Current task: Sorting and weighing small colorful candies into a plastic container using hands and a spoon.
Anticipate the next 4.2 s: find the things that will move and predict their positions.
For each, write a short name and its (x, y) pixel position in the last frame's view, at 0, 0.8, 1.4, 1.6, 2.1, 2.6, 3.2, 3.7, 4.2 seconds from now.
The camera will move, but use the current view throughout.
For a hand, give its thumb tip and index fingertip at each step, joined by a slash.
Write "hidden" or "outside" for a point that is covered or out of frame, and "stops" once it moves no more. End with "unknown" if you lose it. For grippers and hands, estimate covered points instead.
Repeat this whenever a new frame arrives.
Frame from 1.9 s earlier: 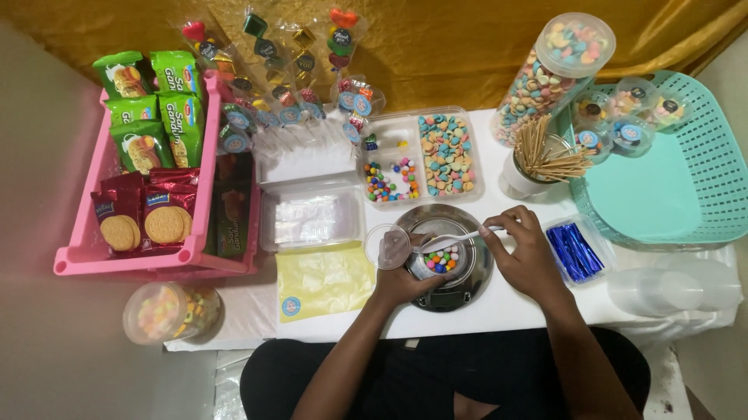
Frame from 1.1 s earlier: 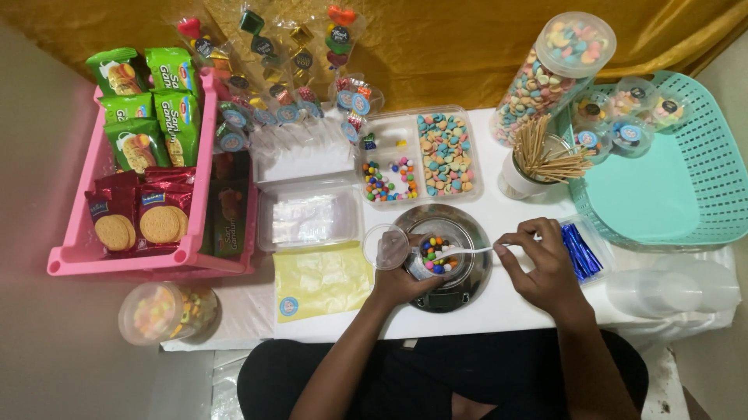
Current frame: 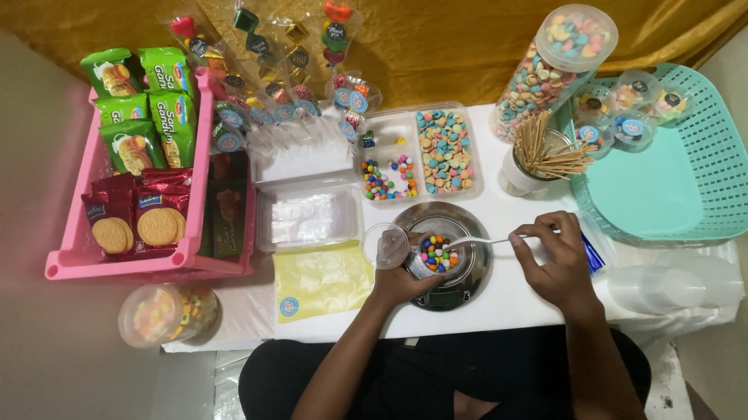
white plastic spoon: (477, 240) (424, 178) (410, 167) (408, 166) (411, 161) (456, 211) (462, 243) (471, 241) (468, 241)
right hand: (513, 237)/(517, 237) (430, 172)/(442, 174) (419, 171)/(432, 177) (416, 165)/(427, 170) (425, 156)/(429, 166) (479, 201)/(481, 215) (491, 241)/(497, 241) (497, 238)/(505, 239) (488, 239)/(496, 240)

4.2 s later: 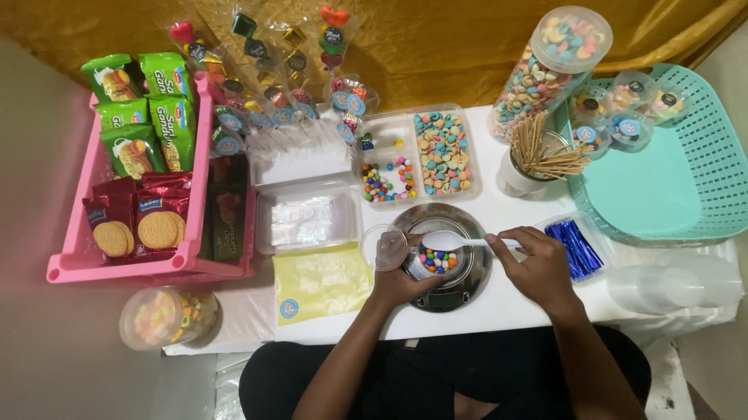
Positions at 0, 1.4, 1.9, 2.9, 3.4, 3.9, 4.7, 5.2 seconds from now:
white plastic spoon: (467, 241) (496, 227) stops
left hand: (445, 282)/(428, 237) (444, 280)/(410, 223) (448, 280)/(407, 221) (444, 275)/(421, 236) (446, 273)/(432, 235) (449, 276)/(436, 238) stops
right hand: (488, 239)/(495, 240) (515, 241)/(520, 245) (505, 256)/(520, 247) (501, 241)/(492, 240) (454, 248)/(455, 225) (459, 248)/(459, 232) (460, 248)/(458, 232) (461, 249)/(458, 240)

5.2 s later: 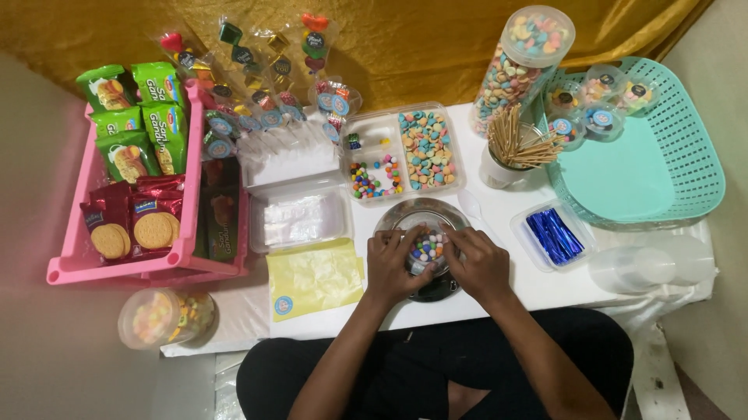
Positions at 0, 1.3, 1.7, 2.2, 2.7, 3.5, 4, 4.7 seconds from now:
round blue sticker: (283, 306) (283, 306) (283, 306) (285, 303) (288, 301) (346, 274) (428, 239) (427, 242)
left hand: (440, 268)/(423, 226) (435, 262)/(418, 223) (421, 254)/(417, 224) (299, 284)/(295, 270) (288, 313)/(284, 303) (347, 274)/(340, 268) (424, 235)/(418, 232) (429, 244)/(419, 229)
right hand: (445, 239)/(442, 230) (445, 237)/(434, 221) (426, 258)/(434, 224) stops

